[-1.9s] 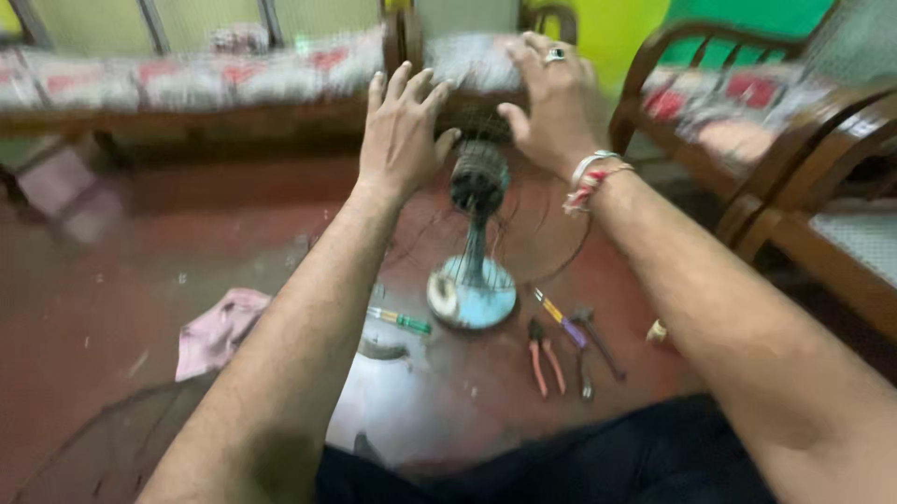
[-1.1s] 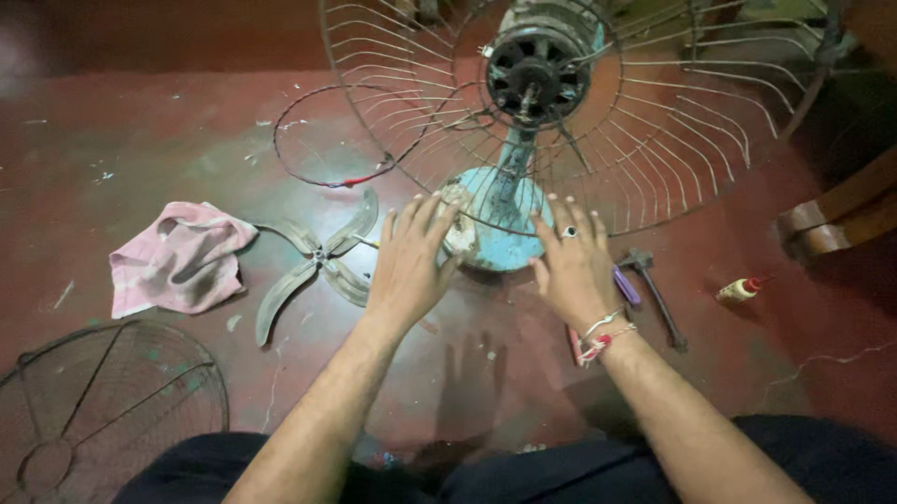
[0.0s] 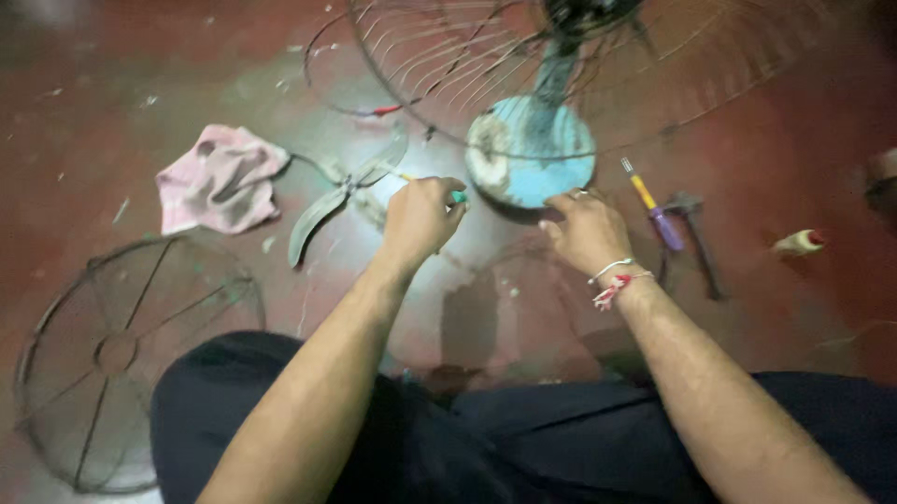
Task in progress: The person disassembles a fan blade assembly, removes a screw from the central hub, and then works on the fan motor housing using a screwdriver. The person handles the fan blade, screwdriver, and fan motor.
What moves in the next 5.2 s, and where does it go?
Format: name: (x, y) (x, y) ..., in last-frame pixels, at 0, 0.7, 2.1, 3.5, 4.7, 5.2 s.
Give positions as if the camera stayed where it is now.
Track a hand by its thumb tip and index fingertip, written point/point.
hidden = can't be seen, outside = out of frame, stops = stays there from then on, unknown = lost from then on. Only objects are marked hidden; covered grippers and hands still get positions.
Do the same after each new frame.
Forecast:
green-handled screwdriver with yellow shaft: (432, 189) (435, 186) (558, 143) (582, 113) (571, 127) (564, 128)
left hand: (461, 207)/(460, 193) (432, 194)/(439, 175) (512, 125)/(503, 90) (541, 40)/(530, 17) (539, 30)/outside (533, 40)/outside
right hand: (545, 227)/(549, 203) (517, 256)/(514, 220) (580, 162)/(570, 171) (606, 105)/(581, 107) (599, 110)/(572, 115) (594, 113)/(558, 111)

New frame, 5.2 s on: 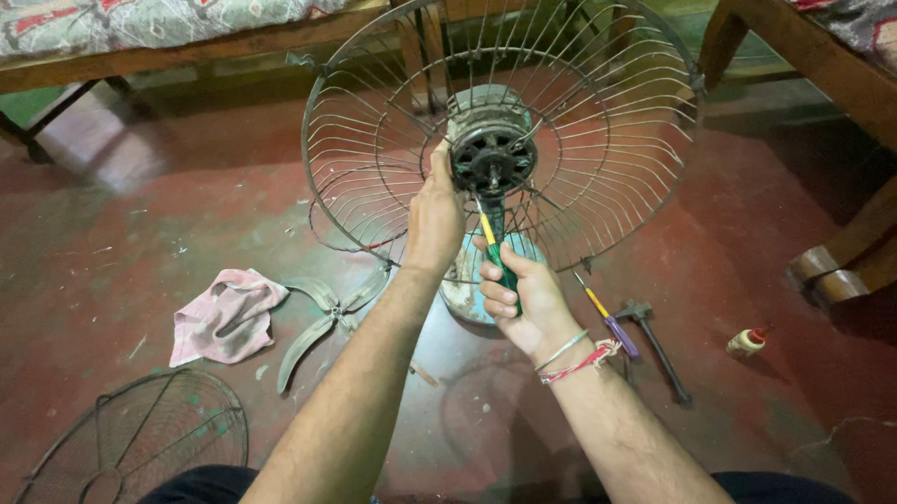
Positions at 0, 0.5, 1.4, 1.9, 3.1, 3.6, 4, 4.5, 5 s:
green-handled screwdriver with yellow shaft: (495, 252) (490, 242) (490, 239) (496, 241) (481, 351) (479, 350) (477, 348) (484, 358) (484, 358)
small metal screw: hidden hidden hidden hidden hidden hidden hidden (463, 319) (488, 261)
left hand: (460, 194)/(443, 141) (467, 195)/(446, 143) (464, 196)/(443, 141) (464, 198)/(442, 139) (396, 332)/(397, 330) (376, 346)/(371, 337) (412, 350)/(407, 342) (459, 320)/(462, 322) (482, 269)/(490, 266)
right hand: (505, 244)/(479, 243) (497, 242)/(473, 242) (494, 244)/(475, 246) (503, 244)/(484, 250) (479, 361)/(483, 347) (478, 361)/(483, 348) (477, 362)/(485, 348) (463, 321)/(464, 307) (496, 262)/(492, 252)

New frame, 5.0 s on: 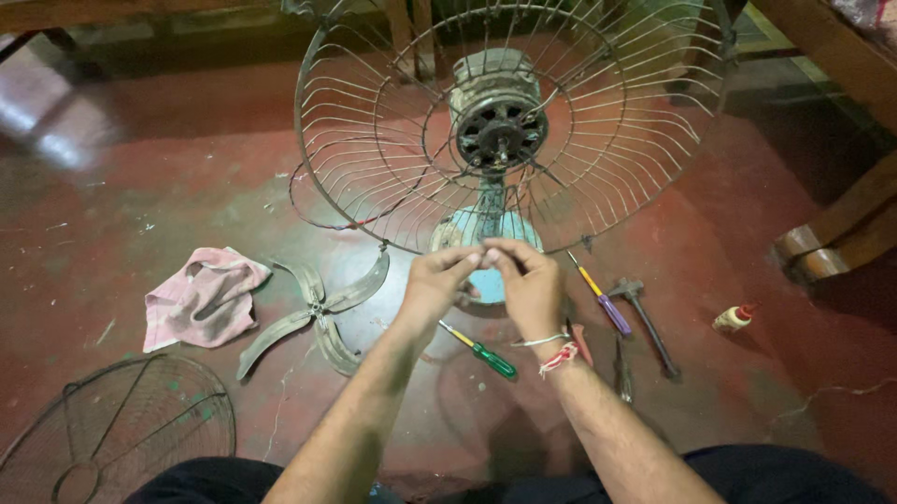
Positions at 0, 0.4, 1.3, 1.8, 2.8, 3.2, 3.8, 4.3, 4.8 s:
small metal screw: (484, 251) (531, 169) (529, 162) (528, 161) (541, 154) (537, 159) (531, 158) (533, 149) (532, 149)
left hand: (477, 259)/(485, 255) (468, 158)/(470, 118) (490, 150)/(487, 96) (492, 149)/(491, 98) (498, 167)/(489, 95) (510, 159)/(492, 91) (490, 146)/(495, 93) stops
right hand: (493, 252)/(489, 242) (531, 179)/(533, 168) (533, 165)/(537, 162) (533, 167)/(538, 160) (540, 163)/(546, 148) (540, 170)/(543, 152) (534, 165)/(538, 153) (536, 154)/(543, 149) (536, 156)/(542, 147)

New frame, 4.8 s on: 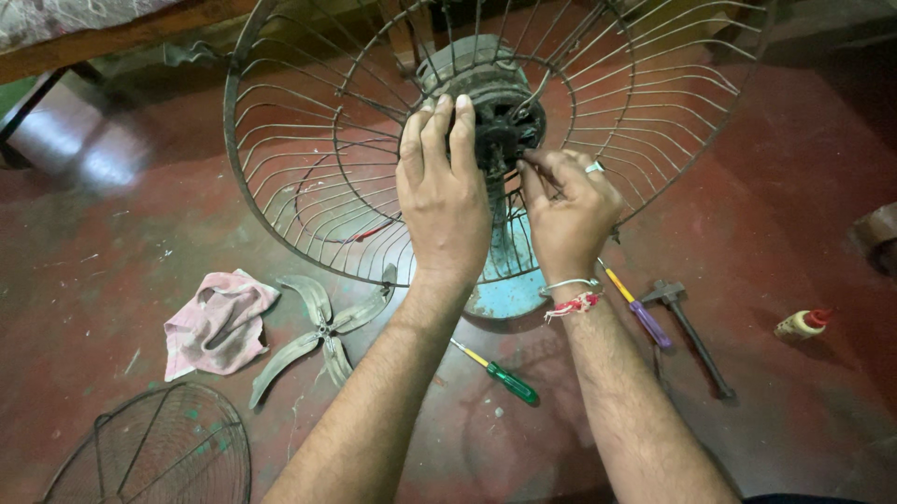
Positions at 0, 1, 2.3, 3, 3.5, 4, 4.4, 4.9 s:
small metal screw: (521, 157) (540, 158) (540, 170) (537, 169) (517, 161) (519, 155) stops
left hand: (466, 162)/(459, 97) (472, 171)/(461, 98) (467, 193)/(401, 111) (459, 197)/(432, 104) (464, 198)/(437, 106) stops
right hand: (527, 164)/(533, 153) (543, 163)/(553, 155) (544, 172)/(553, 166) (546, 171)/(554, 163) (522, 164)/(532, 156) (520, 158)/(530, 147) (523, 162)/(530, 150) (523, 160)/(535, 153)

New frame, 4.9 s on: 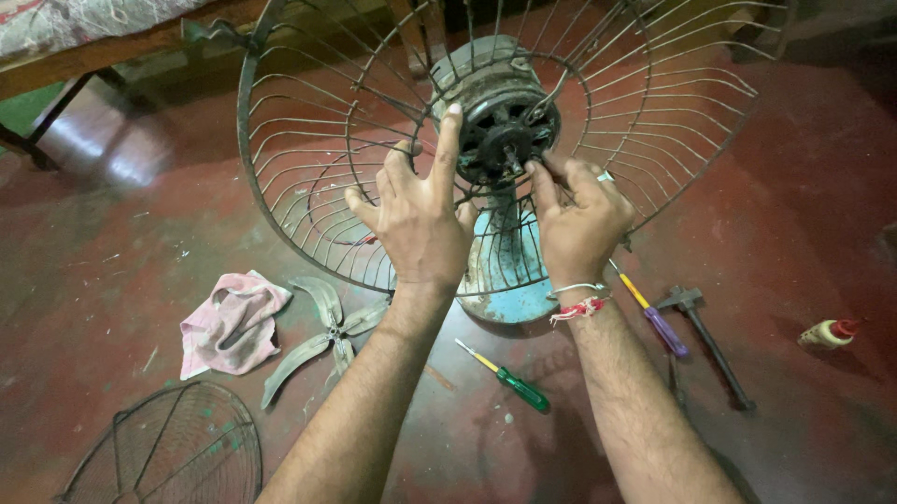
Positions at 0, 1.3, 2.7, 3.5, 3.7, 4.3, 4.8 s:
small metal screw: (533, 160) (531, 161) (528, 165) stops
left hand: (474, 204)/(451, 114) (468, 204)/(449, 116) (470, 207)/(446, 117) (471, 207)/(444, 118) (468, 203)/(440, 118) (432, 195)/(433, 116) (416, 188)/(426, 114)
right hand: (534, 166)/(547, 159) (531, 167)/(546, 161) (526, 172)/(545, 168) (527, 172)/(537, 167) (525, 177)/(534, 171) (516, 179)/(529, 176) (519, 164)/(529, 176)

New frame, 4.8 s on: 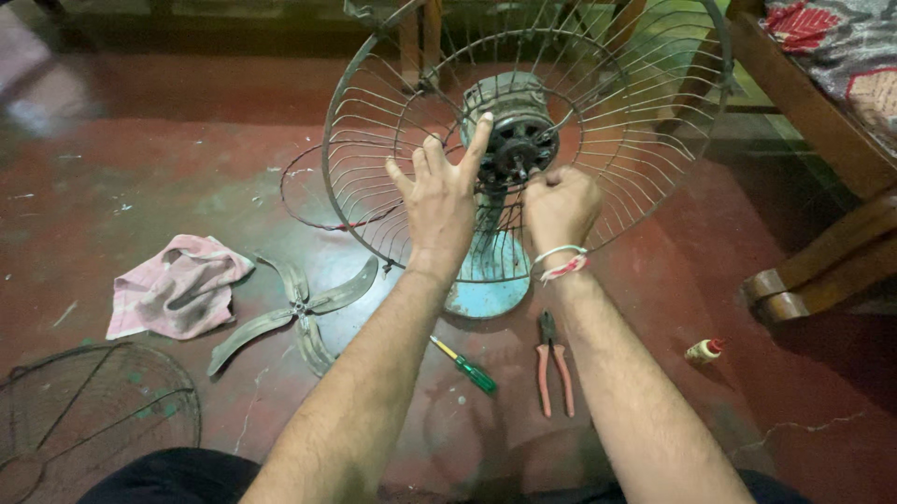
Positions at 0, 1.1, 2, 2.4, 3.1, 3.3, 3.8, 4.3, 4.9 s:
green-handled screwdriver with yellow shaft: (461, 363) (468, 352) (505, 308) (576, 247) (571, 244) (567, 241) (570, 247) (569, 240) (565, 236)
left hand: (452, 173)/(485, 114) (521, 134)/(543, 86) (509, 134)/(537, 91) (506, 134)/(537, 94) (514, 135)/(536, 96) (513, 134)/(537, 95) stops
right hand: (535, 171)/(539, 181) (479, 375)/(490, 358) (509, 309)/(520, 306) (581, 254)/(588, 249) (582, 248)/(581, 241) (580, 245)/(572, 242) (569, 252)/(583, 243) (577, 239)/(568, 249) (575, 237)/(577, 259)

